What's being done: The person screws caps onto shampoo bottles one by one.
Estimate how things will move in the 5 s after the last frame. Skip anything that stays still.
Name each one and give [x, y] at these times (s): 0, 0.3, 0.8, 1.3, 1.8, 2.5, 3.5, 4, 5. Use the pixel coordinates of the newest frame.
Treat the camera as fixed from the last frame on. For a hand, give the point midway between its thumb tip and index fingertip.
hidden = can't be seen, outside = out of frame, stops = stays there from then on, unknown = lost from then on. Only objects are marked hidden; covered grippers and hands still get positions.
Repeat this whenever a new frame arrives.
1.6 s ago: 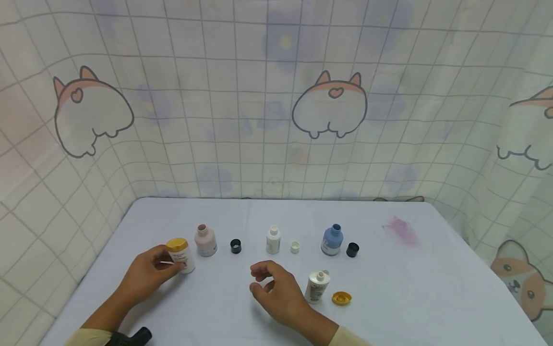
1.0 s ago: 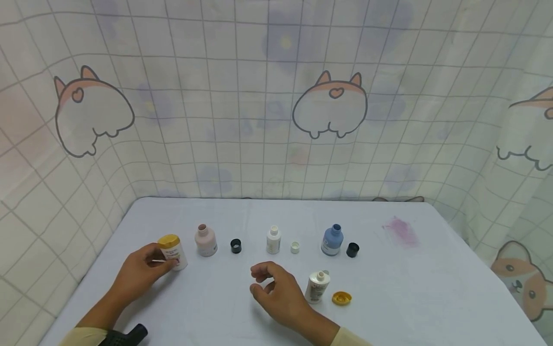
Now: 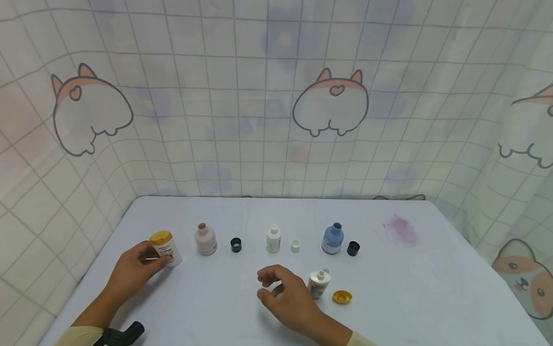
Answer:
left hand: [171, 249] [172, 249] [168, 247] [159, 241] [191, 254] [233, 269] [257, 277] [268, 281] [282, 282]
right hand: [258, 279] [262, 282] [267, 286] [272, 292] [278, 300] [288, 305] [310, 306] [317, 300] [331, 288]

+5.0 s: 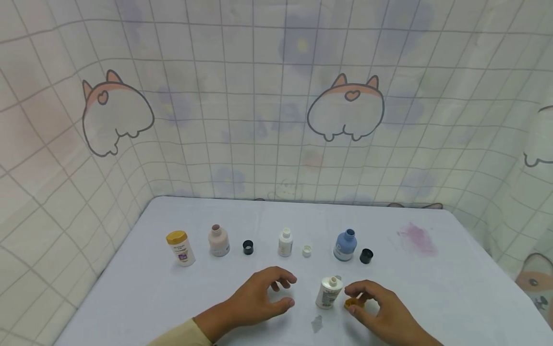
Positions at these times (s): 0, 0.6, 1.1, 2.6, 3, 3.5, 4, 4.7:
gold oval bottle cap: [353, 304] [353, 304] [353, 304] [355, 298] [355, 292] [355, 288] [355, 285] [354, 283]
left hand: [293, 286] [302, 287] [310, 289] [322, 289] [324, 287] stops
right hand: [343, 294] [346, 291] [348, 294] [349, 294] [350, 288] [348, 284] stops

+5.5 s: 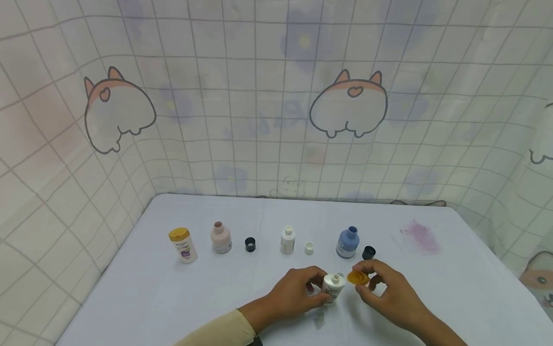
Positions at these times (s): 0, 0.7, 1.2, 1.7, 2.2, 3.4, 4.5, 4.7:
gold oval bottle cap: [358, 278] [357, 275] [355, 274] [351, 273] [349, 273] [340, 274] stops
right hand: [351, 275] [351, 270] [349, 271] [345, 268] [347, 272] [337, 273] stops

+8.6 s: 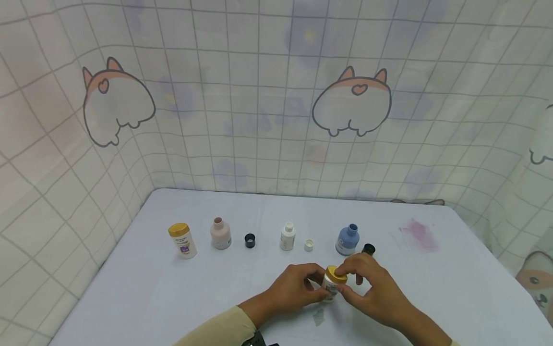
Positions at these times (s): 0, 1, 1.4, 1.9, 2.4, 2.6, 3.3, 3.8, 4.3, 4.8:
right hand: [334, 277] [334, 276] [334, 275] [331, 271] [330, 269] [329, 270] [337, 267] stops

